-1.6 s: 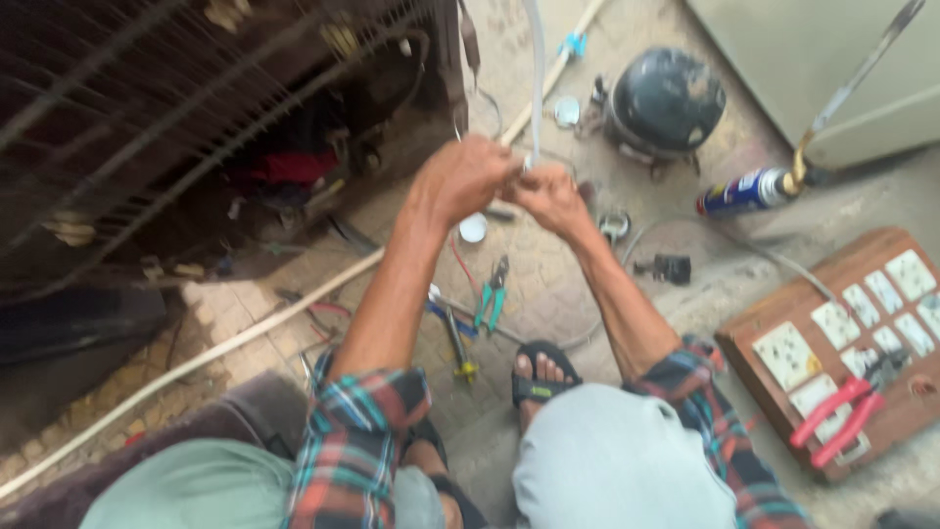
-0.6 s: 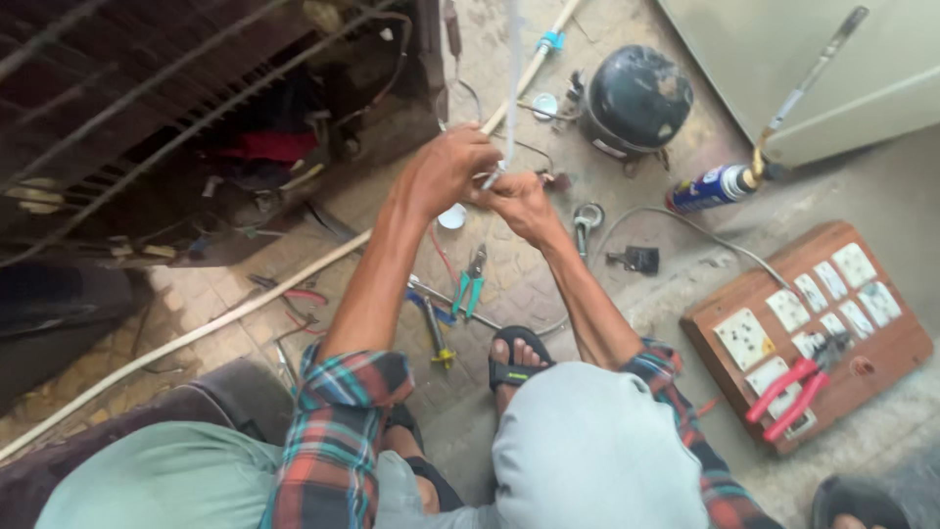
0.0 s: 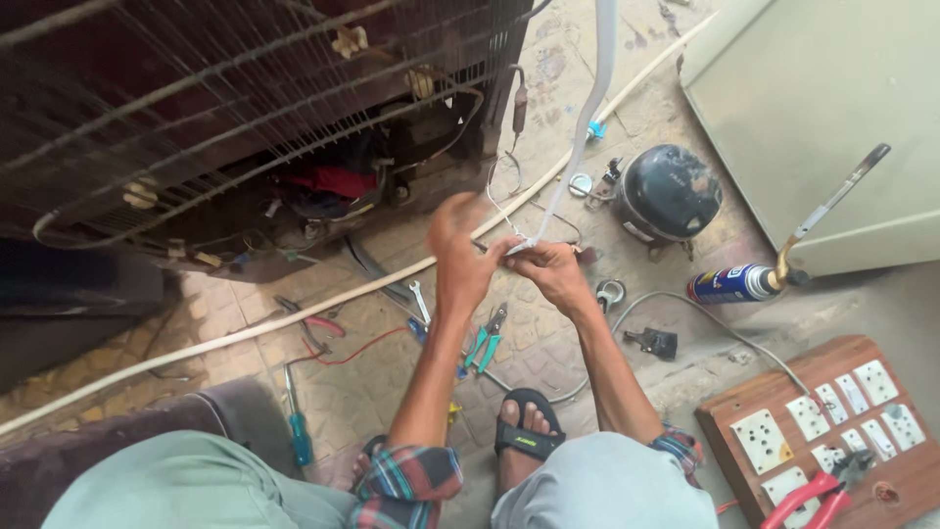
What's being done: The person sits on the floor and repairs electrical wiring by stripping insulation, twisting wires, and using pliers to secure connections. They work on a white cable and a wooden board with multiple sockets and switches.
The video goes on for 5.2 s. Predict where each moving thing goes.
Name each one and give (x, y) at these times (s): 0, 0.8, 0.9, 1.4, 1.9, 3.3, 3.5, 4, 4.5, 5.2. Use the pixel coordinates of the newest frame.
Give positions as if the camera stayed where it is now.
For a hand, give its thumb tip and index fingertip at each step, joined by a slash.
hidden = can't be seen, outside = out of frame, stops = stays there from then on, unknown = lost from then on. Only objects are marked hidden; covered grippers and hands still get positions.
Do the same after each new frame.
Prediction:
white insulated cable with thin wire end: (576, 147) (548, 177) (545, 180) (523, 185) (548, 174) (575, 152) (576, 148) (584, 145) (595, 140) (601, 138)
left hand: (512, 239)/(484, 207) (463, 220)/(477, 228) (463, 221)/(477, 232) (435, 218)/(446, 217) (472, 197)/(463, 176) (458, 202)/(490, 182) (459, 202)/(494, 188) (465, 180)/(490, 208) (479, 176)/(503, 183) (496, 150)/(491, 172)
right hand: (516, 261)/(507, 252) (483, 206)/(482, 209) (481, 208)/(482, 212) (480, 216)/(490, 223) (500, 208)/(492, 226) (527, 199)/(516, 190) (534, 243)/(517, 217) (507, 231)/(516, 219) (530, 187)/(547, 179) (534, 185)/(537, 180)

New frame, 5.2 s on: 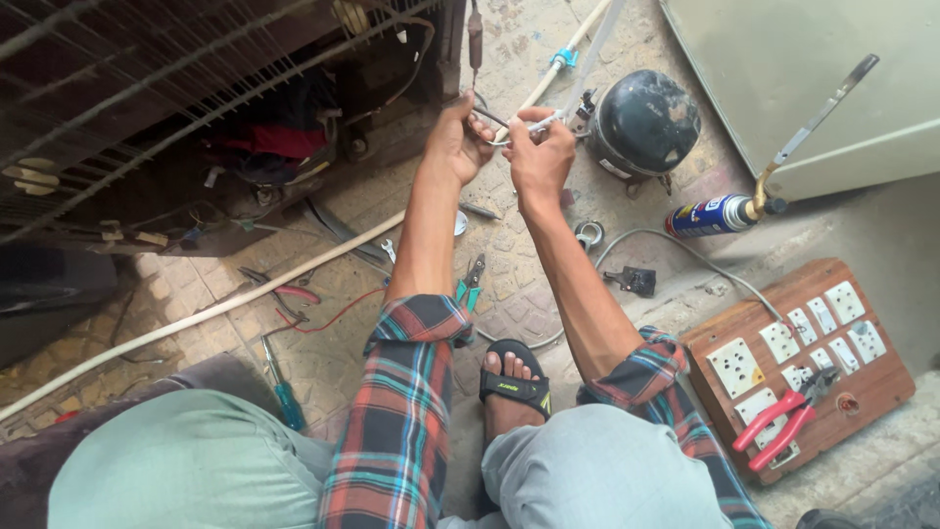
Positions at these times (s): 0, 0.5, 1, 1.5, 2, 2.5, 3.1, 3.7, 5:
white insulated cable with thin wire end: (586, 71) (585, 67) (576, 75) (579, 62) (588, 50) (597, 44) (585, 55) (591, 66) (590, 86)
left hand: (472, 91)/(469, 116) (463, 89)/(465, 116) (465, 106)/(462, 123) (465, 108)/(470, 110) (488, 134)/(453, 131) (562, 138)/(533, 136) (549, 144)/(527, 144) (547, 160)/(541, 147) (559, 182)/(554, 181)
right hand: (516, 127)/(519, 122) (518, 146)/(513, 137) (521, 144)/(515, 133) (524, 139)/(513, 129) (519, 147)/(513, 131) (538, 136)/(522, 134) (545, 142)/(517, 147) (527, 157)/(525, 136) (500, 147)/(499, 143)

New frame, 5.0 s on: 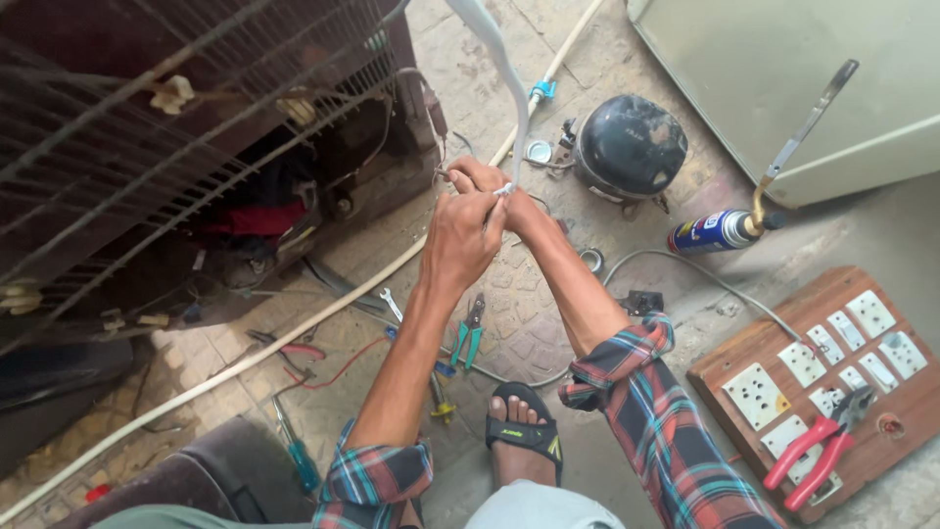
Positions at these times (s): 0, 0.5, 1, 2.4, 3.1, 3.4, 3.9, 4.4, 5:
white insulated cable with thin wire end: (521, 118) (468, 115) (452, 128) (437, 144) (421, 146) (458, 155) (499, 173) (495, 187) (495, 189)
left hand: (499, 210)/(495, 209) (489, 210)/(478, 222) (485, 215)/(473, 225) (479, 206)/(478, 202) (488, 203)/(490, 196) (494, 209)/(501, 194) (546, 195)/(531, 187) (537, 192)/(512, 199) (536, 196)/(512, 201)
right hand: (455, 181)/(455, 177) (450, 179)/(456, 178) (449, 177)/(456, 175) (436, 199)/(443, 205) (444, 182)/(444, 170) (474, 234)/(485, 188) (493, 218)/(494, 209) (483, 215)/(484, 210) (484, 224)/(486, 209)

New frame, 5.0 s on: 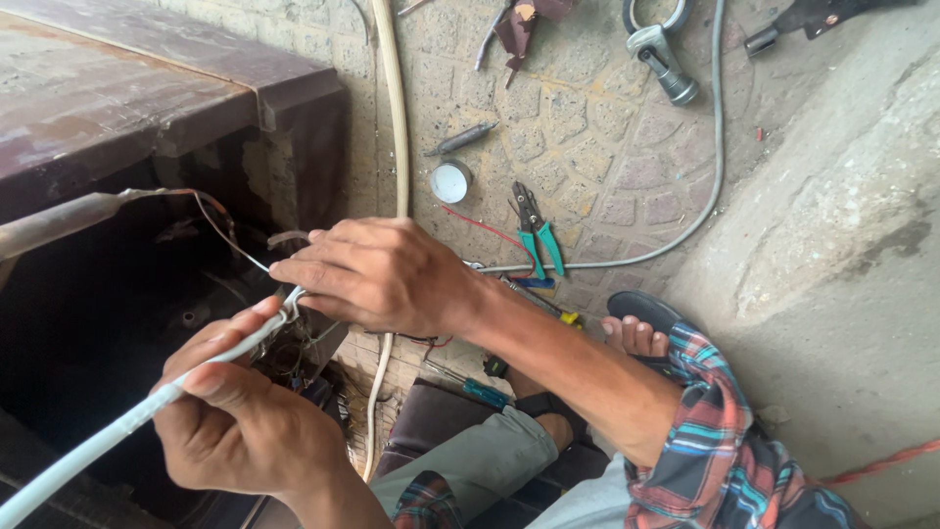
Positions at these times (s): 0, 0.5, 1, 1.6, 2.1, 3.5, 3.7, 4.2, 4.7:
white insulated cable with thin wire end: (176, 386) (189, 396) (166, 407) (163, 401) (173, 408) (169, 350) (154, 321) (204, 292) (212, 292)
left hand: (205, 372)/(238, 336) (312, 293)/(288, 295) (292, 294)/(280, 302) (303, 299)/(278, 298) (299, 303)/(284, 303) (282, 399)/(282, 360) (261, 403)/(272, 358) (244, 407)/(280, 342) (241, 408)/(291, 334)
right hand: (307, 306)/(291, 272) (299, 313)/(319, 283) (310, 259)/(305, 269) (307, 262)/(300, 268) (310, 290)/(307, 276) (318, 380)/(294, 365) (316, 368)/(298, 355) (371, 316)/(319, 316) (367, 318)/(337, 319)

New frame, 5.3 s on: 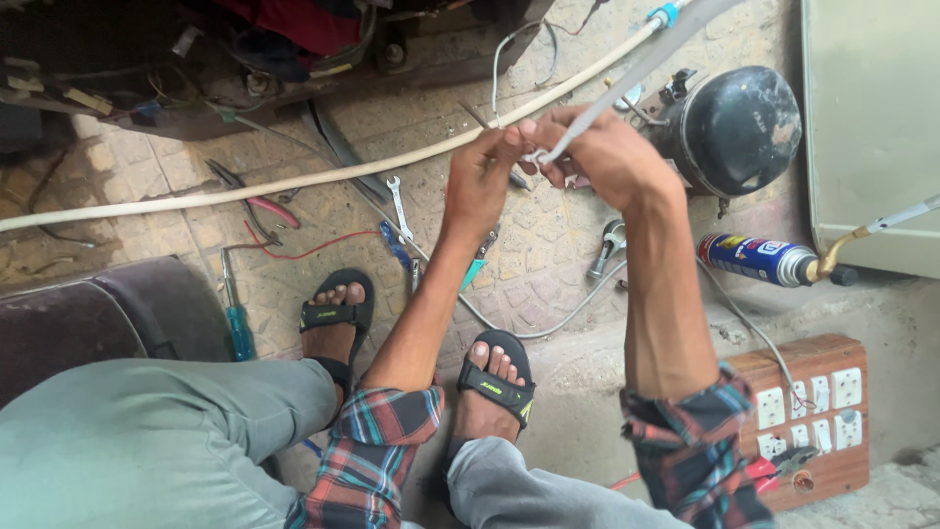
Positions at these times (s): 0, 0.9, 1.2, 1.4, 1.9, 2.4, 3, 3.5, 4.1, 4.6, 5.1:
white insulated cable with thin wire end: (609, 97) (589, 94) (576, 98) (540, 79) (418, 98) (414, 89) (410, 66) (458, 64) (456, 51) (426, 42) (412, 45)
left hand: (516, 136)/(531, 149) (502, 159)/(493, 141) (526, 166)/(503, 125) (519, 161)/(502, 122) (515, 151)/(511, 108) (498, 136)/(517, 118) (502, 138)/(514, 121) (544, 144)/(536, 126) (547, 122)/(524, 123) (565, 114)/(543, 117) (549, 135)/(535, 125)
right hand: (530, 129)/(528, 152) (512, 151)/(497, 133) (515, 141)/(499, 112) (512, 122)/(499, 107) (497, 133)/(487, 107) (512, 134)/(507, 100) (511, 134)/(510, 113) (548, 137)/(547, 106) (530, 30)/(517, 76) (548, 27)/(541, 58) (543, 43)/(540, 74)

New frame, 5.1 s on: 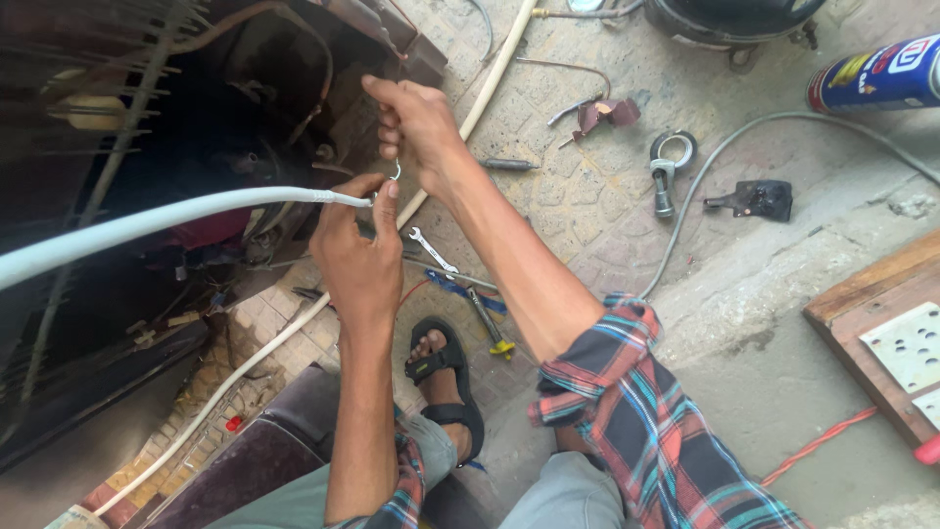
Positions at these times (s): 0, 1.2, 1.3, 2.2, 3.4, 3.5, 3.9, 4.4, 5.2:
white insulated cable with thin wire end: (228, 198) (211, 168) (217, 168) (221, 161) (224, 172) (232, 164) (250, 178) (281, 184) (387, 212)
left hand: (393, 185)/(382, 181) (372, 173)/(370, 182) (377, 178)/(372, 183) (383, 178)/(367, 174) (382, 204)/(376, 192) (380, 203)/(378, 189) (389, 202)/(379, 198) (401, 186)/(392, 180) (415, 214)/(406, 205)
right hand: (370, 80)/(391, 105) (389, 168)/(389, 172) (393, 168)/(389, 173) (395, 187)/(396, 172) (393, 172)/(393, 170) (394, 171)/(390, 166) (419, 201)/(412, 172) (548, 313)/(548, 306) outside

